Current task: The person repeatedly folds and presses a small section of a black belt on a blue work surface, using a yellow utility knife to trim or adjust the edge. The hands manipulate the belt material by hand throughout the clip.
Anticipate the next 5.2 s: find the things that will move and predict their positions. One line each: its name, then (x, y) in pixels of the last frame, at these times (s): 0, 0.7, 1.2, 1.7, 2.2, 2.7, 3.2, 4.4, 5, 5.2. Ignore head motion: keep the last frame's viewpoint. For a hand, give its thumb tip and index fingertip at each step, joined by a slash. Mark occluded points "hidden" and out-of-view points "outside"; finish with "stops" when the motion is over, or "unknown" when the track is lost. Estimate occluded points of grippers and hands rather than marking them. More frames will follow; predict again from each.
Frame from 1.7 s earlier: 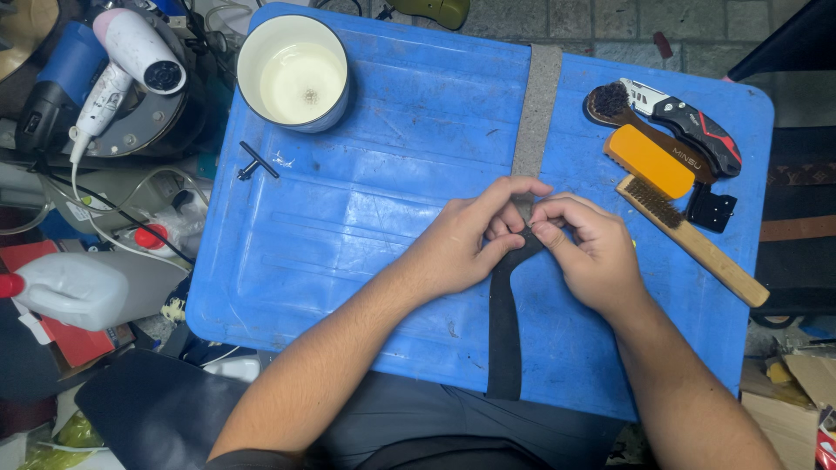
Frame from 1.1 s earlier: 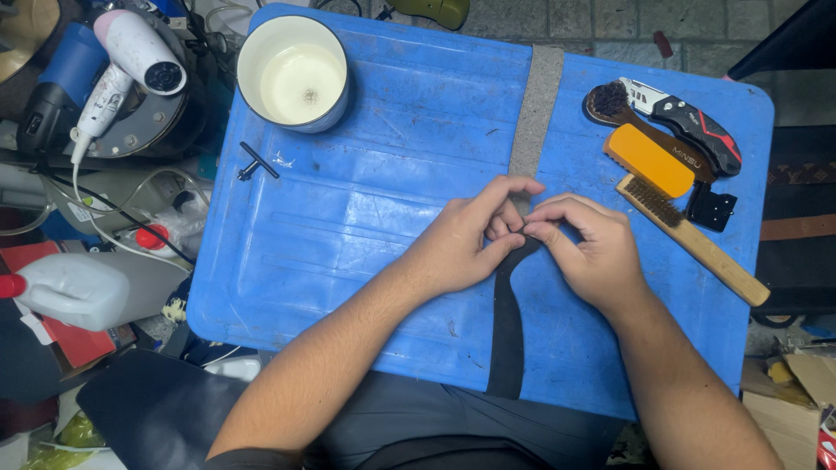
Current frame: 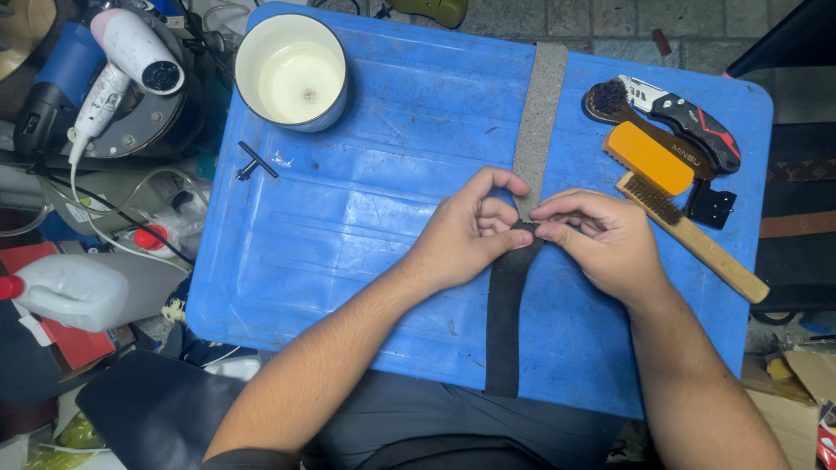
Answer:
left hand: (528, 239)/(523, 195) (529, 237)/(532, 197) (540, 244)/(527, 193) (532, 248)/(536, 196) (528, 242)/(527, 202) (537, 236)/(514, 231) (535, 243)/(524, 240) (524, 244)/(540, 241) (537, 255)/(516, 255) (535, 255)/(541, 247)
right hand: (545, 231)/(539, 211) (555, 220)/(551, 197) (552, 224)/(552, 216) (551, 229)/(539, 225) (531, 238)/(540, 216) (536, 220)/(539, 207) (534, 218)/(534, 213) (555, 211)/(529, 210) (536, 227)/(530, 218) (540, 220)/(532, 217)

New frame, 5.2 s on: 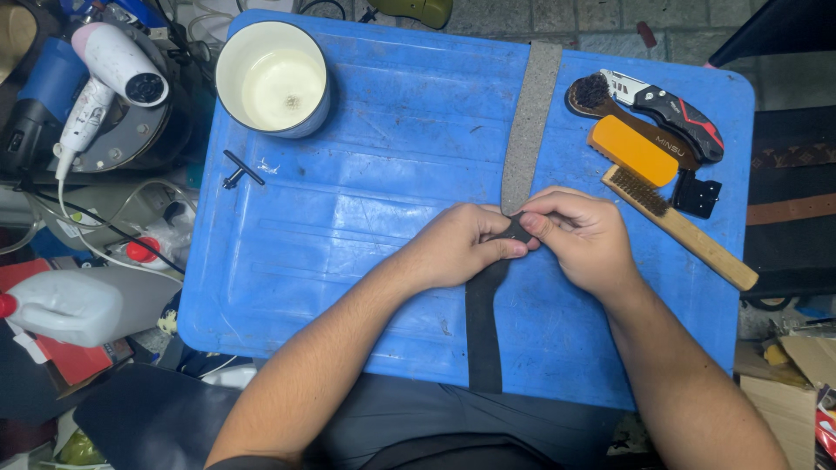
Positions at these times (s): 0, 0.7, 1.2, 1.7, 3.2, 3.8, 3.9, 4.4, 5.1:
left hand: (524, 252)/(531, 245) (527, 246)/(517, 240) (521, 262)/(538, 254) (518, 251)/(525, 245) (513, 240)/(512, 239) (516, 243)/(526, 245) (516, 251)/(488, 251) (503, 217)/(516, 222) (524, 232)/(528, 247)
right hand: (529, 218)/(521, 216) (534, 226)/(533, 193) (537, 227)/(524, 216) (530, 236)/(518, 217) (533, 218)/(529, 215) (534, 214)/(521, 220) (528, 218)/(523, 214) (511, 254)/(515, 206) (536, 205)/(531, 207)

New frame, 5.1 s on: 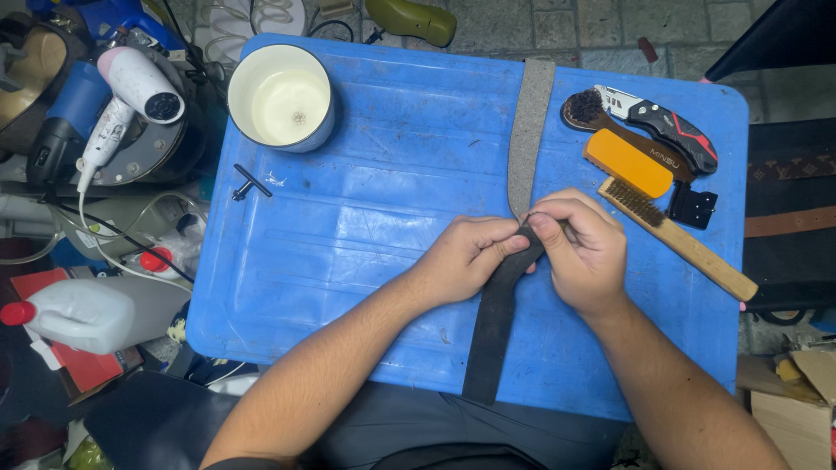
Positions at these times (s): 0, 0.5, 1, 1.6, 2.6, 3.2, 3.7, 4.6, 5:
black belt with grey underside: (528, 238) (529, 245) (535, 237) (525, 226) (521, 234) (520, 233) (506, 235) (511, 242) (514, 243)
left hand: (525, 243)/(529, 258) (526, 239)/(532, 236) (531, 244)/(506, 250) (515, 233)/(518, 234) (523, 256)/(533, 254) (522, 252)/(532, 250) (516, 253)/(473, 256) (506, 253)/(507, 246) (514, 254)/(509, 248)
right hand: (536, 216)/(531, 218) (524, 228)/(528, 214) (539, 216)/(535, 215) (544, 214)/(533, 203) (538, 231)/(526, 227) (538, 230)/(524, 219) (529, 232)/(523, 225) (519, 247)/(513, 228) (517, 235)/(512, 219)

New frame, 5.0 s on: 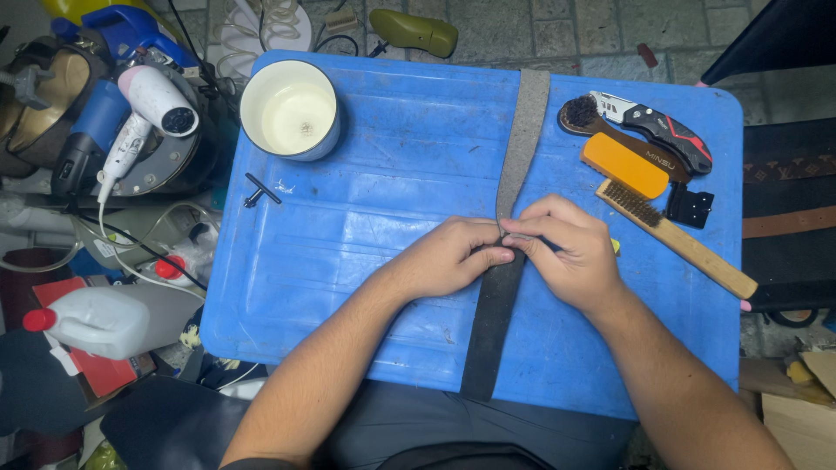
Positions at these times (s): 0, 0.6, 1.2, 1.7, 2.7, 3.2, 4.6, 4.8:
black belt with grey underside: (509, 247) (517, 251) (503, 238) (498, 234) (511, 240) (506, 247) (507, 232) (510, 233)
left hand: (510, 258)/(506, 252) (512, 267)/(488, 261) (521, 263)/(477, 266) (518, 248)/(491, 255) (514, 266)/(514, 261) (518, 271)/(510, 252) (511, 245)/(505, 240) (509, 246)/(494, 244)
right hand: (513, 239)/(507, 223) (518, 231)/(513, 231) (514, 233)/(507, 222) (520, 229)/(513, 222) (525, 235)/(516, 230) (521, 237)/(509, 219) (522, 231)/(516, 219) (523, 242)/(525, 224)

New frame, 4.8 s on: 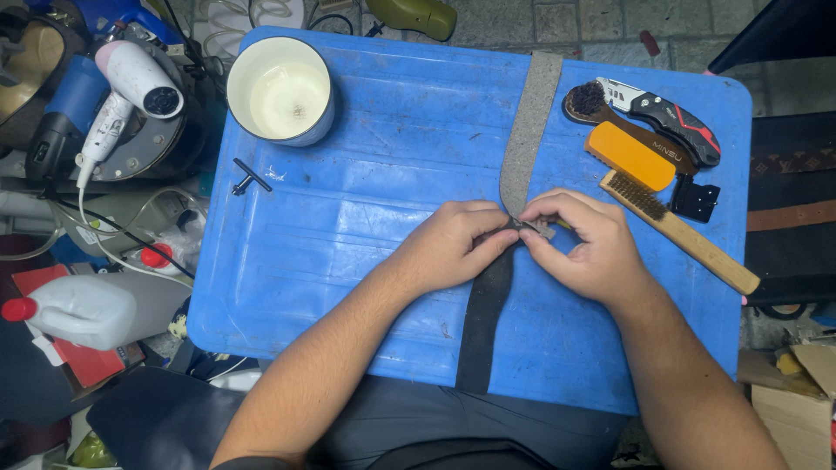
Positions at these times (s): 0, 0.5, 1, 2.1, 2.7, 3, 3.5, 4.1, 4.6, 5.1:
black belt with grey underside: (515, 226) (521, 234) (519, 232) (524, 232) (522, 245) (520, 255) (513, 238) (519, 244) (511, 236) (516, 244)
left hand: (514, 239)/(498, 237) (519, 246)/(517, 243) (512, 246)/(507, 242) (517, 242)/(510, 238) (520, 259)/(524, 251) (514, 268)/(513, 258) (516, 254)/(493, 250) (521, 262)/(508, 256) (517, 254)/(504, 245) (511, 255)/(498, 243)
right hand: (528, 235)/(531, 217) (530, 232)/(532, 224) (531, 240)/(531, 226) (539, 230)/(533, 221) (533, 237)/(525, 232) (530, 243)/(524, 242) (524, 253)/(522, 234) (526, 227)/(519, 235) (527, 239)/(522, 226) (523, 230)/(516, 231)

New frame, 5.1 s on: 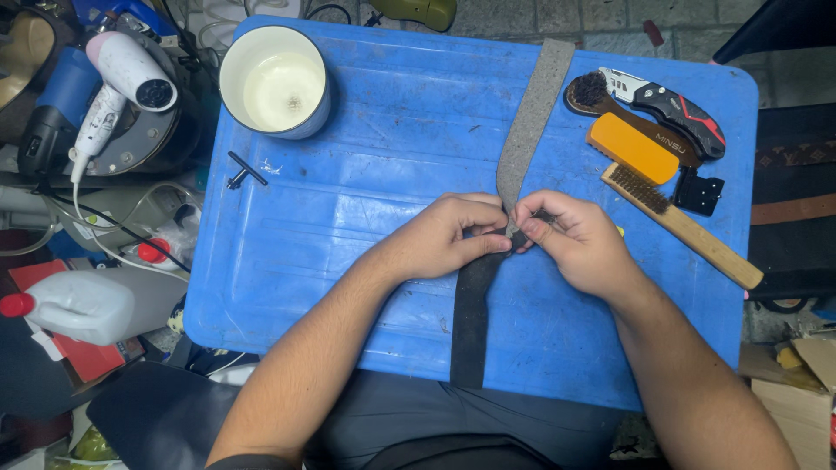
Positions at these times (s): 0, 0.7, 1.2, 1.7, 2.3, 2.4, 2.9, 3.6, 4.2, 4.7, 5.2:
black belt with grey underside: (515, 236) (499, 200) (509, 205) (508, 210) (509, 212) (511, 212) (511, 206) (512, 202) (515, 199) (516, 196) (513, 204)
yellow utility knife: (619, 231) (573, 226) (547, 241) (546, 233) (542, 228) (542, 225) (531, 212) (534, 207) (541, 212) (539, 243) (568, 227)
left hand: (509, 248)/(496, 236) (487, 191)/(488, 187) (500, 195)/(503, 200) (495, 213)/(505, 182) (497, 207)/(490, 167) (497, 206)/(488, 169) (496, 201)/(480, 169) (495, 194)/(471, 175) (502, 202)/(481, 184) (504, 199)/(476, 193) (497, 193)/(476, 183)
right hand: (522, 222)/(514, 223) (563, 232)/(559, 208) (518, 249)/(524, 228) (519, 240)/(523, 213) (514, 232)/(515, 199) (517, 229)/(514, 200) (516, 220)/(514, 191) (524, 219)/(517, 180) (520, 214)/(518, 185) (528, 209)/(525, 181) (542, 244)/(548, 216)

